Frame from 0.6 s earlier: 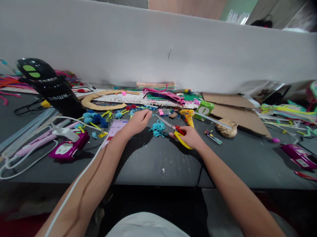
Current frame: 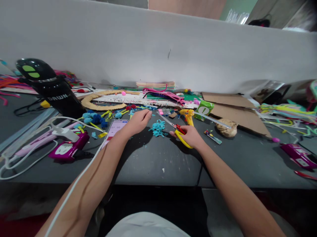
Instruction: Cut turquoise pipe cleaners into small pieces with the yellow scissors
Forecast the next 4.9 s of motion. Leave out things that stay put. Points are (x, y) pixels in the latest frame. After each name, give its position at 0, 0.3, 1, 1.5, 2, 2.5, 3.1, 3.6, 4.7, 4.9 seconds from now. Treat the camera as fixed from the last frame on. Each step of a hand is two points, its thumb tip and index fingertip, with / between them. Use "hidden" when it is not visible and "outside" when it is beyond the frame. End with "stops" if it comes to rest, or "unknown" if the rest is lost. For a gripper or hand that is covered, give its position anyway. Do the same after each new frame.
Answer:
short turquoise pipe cleaner: (151, 129) (151, 129) (151, 129) (151, 129) (150, 130) (149, 120) (152, 116) stops
left hand: (152, 113)/(148, 121) (153, 113)/(148, 121) (151, 113)/(149, 120) (142, 117)/(141, 118) (149, 131)/(149, 131) (147, 120)/(147, 122) (152, 117)/(151, 117) stops

